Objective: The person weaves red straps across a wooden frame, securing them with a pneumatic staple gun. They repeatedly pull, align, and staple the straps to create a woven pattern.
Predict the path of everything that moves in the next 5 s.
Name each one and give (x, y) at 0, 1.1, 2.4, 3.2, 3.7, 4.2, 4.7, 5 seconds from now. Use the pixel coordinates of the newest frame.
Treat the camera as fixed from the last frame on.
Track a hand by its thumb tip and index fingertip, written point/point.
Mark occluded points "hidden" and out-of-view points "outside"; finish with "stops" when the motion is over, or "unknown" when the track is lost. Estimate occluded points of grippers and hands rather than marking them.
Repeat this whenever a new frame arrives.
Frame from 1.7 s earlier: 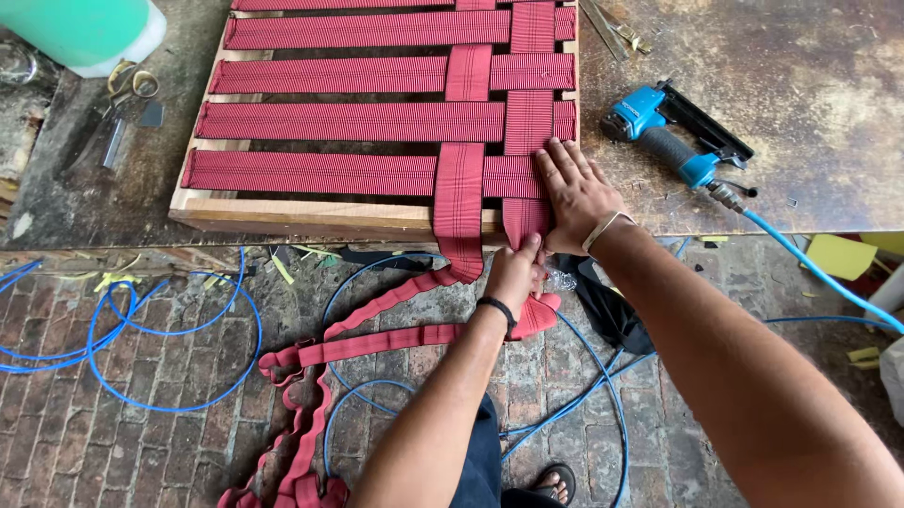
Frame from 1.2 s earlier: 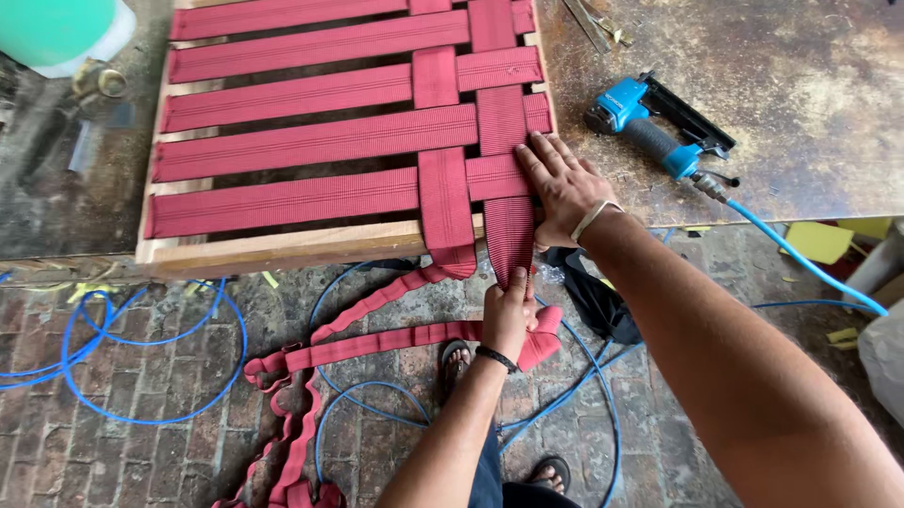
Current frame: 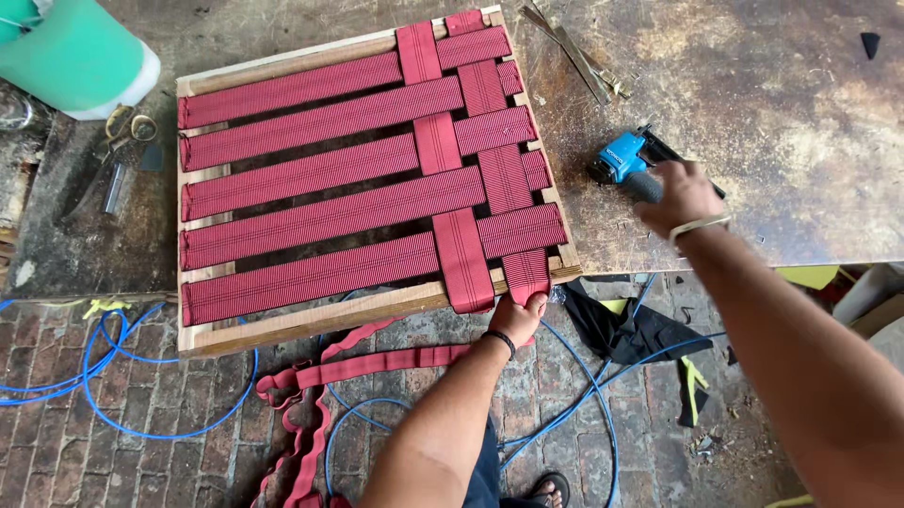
blue pneumatic staple gun: (643, 169) (643, 256) (538, 317) (569, 293) (481, 166) stops
wooden frame with red webbing: (364, 172) (359, 167) (365, 194) (352, 182) (351, 154) stops
long red webbing strap: (304, 402) (299, 416) (276, 456) (266, 440) (273, 426) stops
left hand: (544, 295)/(539, 312) (539, 300)/(532, 316) (549, 316)/(546, 309) (542, 304)/(544, 319) (389, 289)/(410, 301) (414, 243)/(412, 241) (453, 184)/(477, 198) (462, 200)/(469, 198)
right hand: (619, 214)/(638, 177) (630, 281)/(640, 273) (537, 346)/(553, 353) (567, 314)/(579, 319) (494, 205)/(484, 169) (445, 258)/(466, 264) (470, 265)/(477, 284) (478, 288)/(481, 211)

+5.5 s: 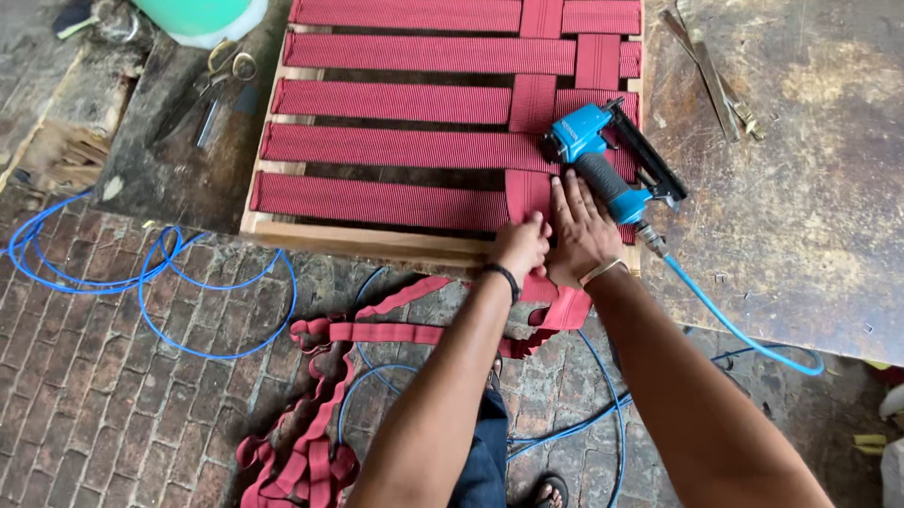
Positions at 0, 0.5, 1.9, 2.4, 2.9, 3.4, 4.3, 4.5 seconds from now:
blue pneumatic staple gun: (607, 159) (607, 159) (590, 208) (556, 313) (517, 307) (508, 297) (538, 303) (570, 298)
long red webbing strap: (322, 395) (324, 407) (306, 382) (293, 408) (286, 416) (284, 416) (286, 426) (287, 417)
left hand: (537, 211)/(545, 234) (525, 293)/(536, 317) (523, 307)/(526, 310) (526, 318)/(524, 320) (527, 316)/(530, 319) (529, 317)/(530, 322) (529, 314)/(532, 319) (527, 306)/(535, 319)
right hand: (535, 260)/(554, 171) (535, 251)/(544, 167) (586, 256)/(616, 221) (557, 357)/(562, 359) (524, 346)/(536, 360) (519, 336)/(529, 350) (545, 337)/(554, 341) (571, 313)/(577, 319)

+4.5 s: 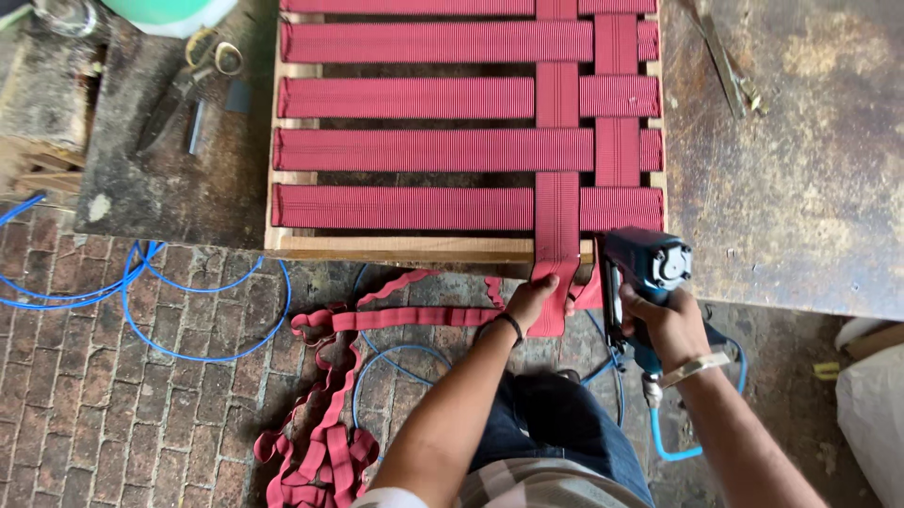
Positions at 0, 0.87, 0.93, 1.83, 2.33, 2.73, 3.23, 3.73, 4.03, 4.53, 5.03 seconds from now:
blue pneumatic staple gun: (646, 285) (477, 121) (453, 107) (401, 107) (611, 209) (714, 266) (722, 267) (687, 270) (718, 272) (730, 261) (685, 257)
strip of staples: (195, 127) (195, 127) (195, 127) (317, 97) (563, 193) hidden hidden hidden hidden hidden hidden
long red webbing strap: (325, 402) (334, 318) stops
left hand: (554, 279)/(560, 291) (389, 213)/(378, 219) (302, 177)/(298, 183) (321, 120)/(332, 115) (560, 183)/(561, 176) (552, 251)/(566, 254) (597, 329)/(594, 314) (616, 271)/(614, 248) (612, 335)/(609, 292) (593, 266)/(606, 253) (603, 244)/(623, 261)
right hand: (621, 291)/(625, 295) (500, 105)/(461, 109) (482, 93)/(443, 96) (447, 121)/(416, 111) (636, 231)/(604, 194) (719, 278)/(694, 242) (739, 278)/(709, 252) (688, 281)/(662, 253) (717, 284)/(690, 257) (759, 276)/(740, 252) (684, 271)/(658, 246)

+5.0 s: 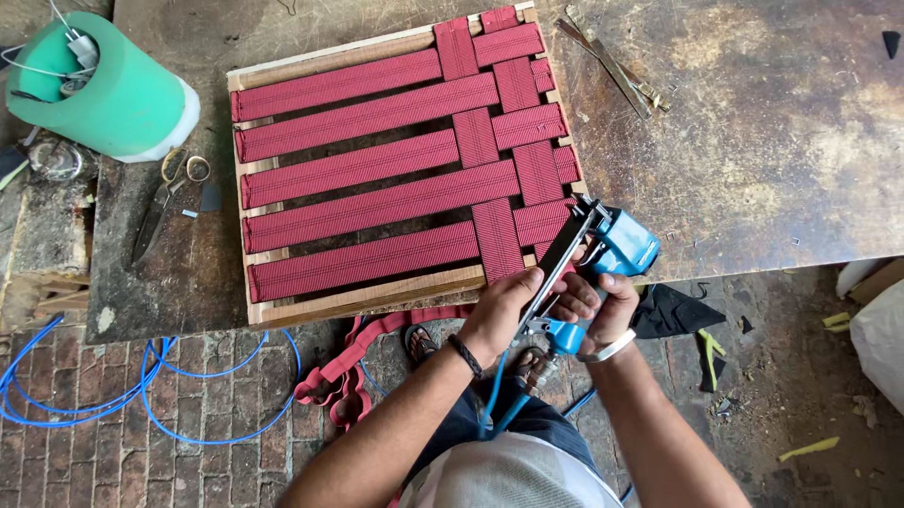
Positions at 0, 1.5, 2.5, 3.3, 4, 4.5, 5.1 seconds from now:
blue pneumatic staple gun: (590, 265) (557, 228) (506, 176) (519, 130) stops
wooden frame with red webbing: (407, 161) (411, 158) (388, 183) (425, 183) stops
brass-handled scissors: (165, 195) (165, 195) (165, 195) (165, 195) (182, 198) (297, 224) (583, 340)
left hand: (528, 268)/(554, 278) (453, 297)/(453, 271) (437, 226)/(412, 186) (314, 271)/(311, 258) (186, 240)/(176, 235) (275, 260)/(277, 250) (521, 332)/(527, 316)
right hand: (608, 276)/(581, 259) (565, 268)/(564, 212) (512, 211)/(492, 178) (424, 209)/(409, 185) (354, 244)/(364, 195) (400, 213)/(389, 196) (609, 368)/(619, 355)

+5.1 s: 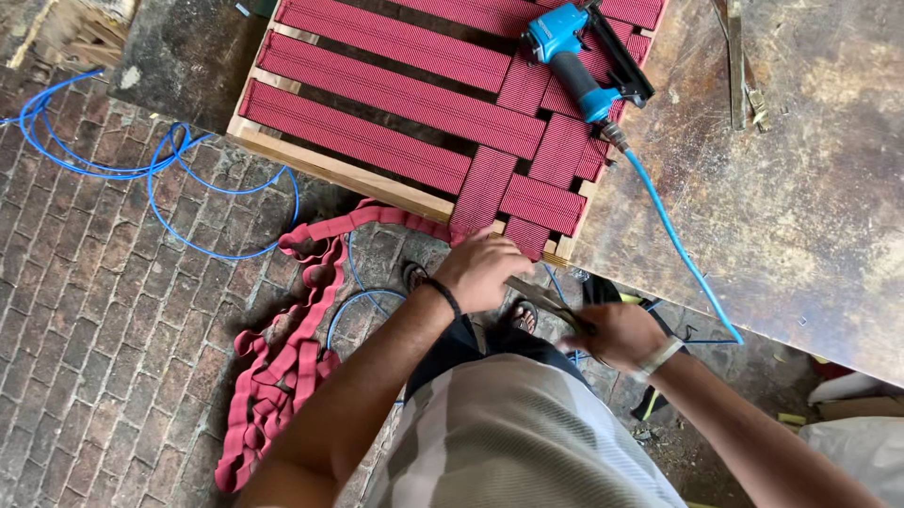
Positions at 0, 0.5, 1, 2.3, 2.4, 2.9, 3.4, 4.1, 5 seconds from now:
brass-handled scissors: (554, 308) (643, 304) (585, 278) (548, 255) (542, 255) (522, 249) (477, 226) (281, 82) (281, 29)
long red webbing strap: (294, 339) (296, 351) (285, 362) (285, 356) (281, 357) (275, 362) (319, 271) (294, 68) (273, 94)
left hand: (501, 275)/(515, 262) (535, 274)/(517, 273) (519, 276)/(518, 270) (475, 258)/(477, 257) (474, 258)/(475, 257) (467, 268)/(462, 264) (212, 158)/(211, 158) outside outside
right hand: (571, 346)/(588, 339) (668, 343)/(671, 344) (610, 311)/(619, 313) (568, 285)/(580, 289) (561, 286)/(577, 288) (539, 281)/(558, 278) (496, 261)/(516, 262) (265, 94)/(291, 115) (324, 85)/(329, 84)

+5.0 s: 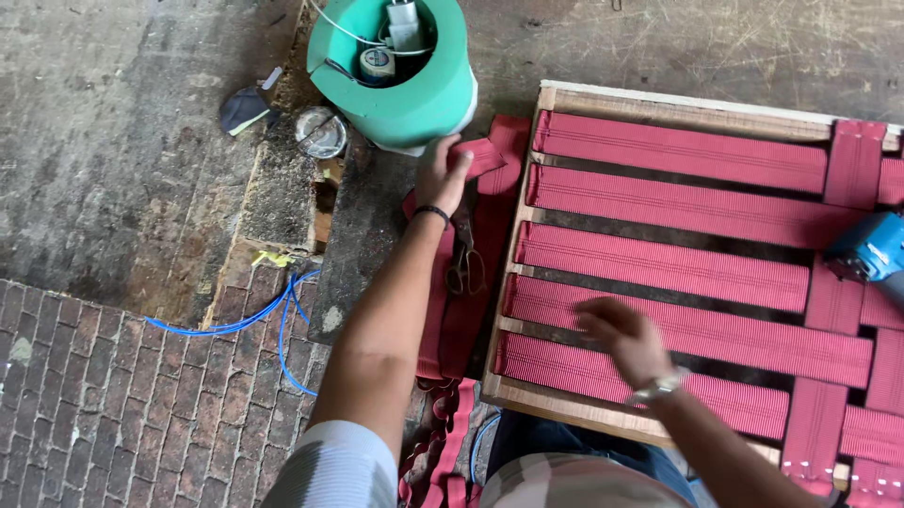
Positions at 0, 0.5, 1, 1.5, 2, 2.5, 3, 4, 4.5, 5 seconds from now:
blue pneumatic staple gun: (873, 254) outside outside outside outside outside outside outside outside outside
long red webbing strap: (452, 282) (478, 278) stops
left hand: (465, 153)/(455, 138) (670, 311)/(668, 302) (841, 471)/(846, 459) (837, 456)/(833, 449) (795, 411)/(795, 407) (796, 408)/(795, 401) outside (851, 430)/(894, 443) (845, 431)/(887, 443) (826, 424)/(859, 433)
right hand: (589, 320)/(581, 310) (865, 304)/outside outside outside outside outside outside outside outside outside

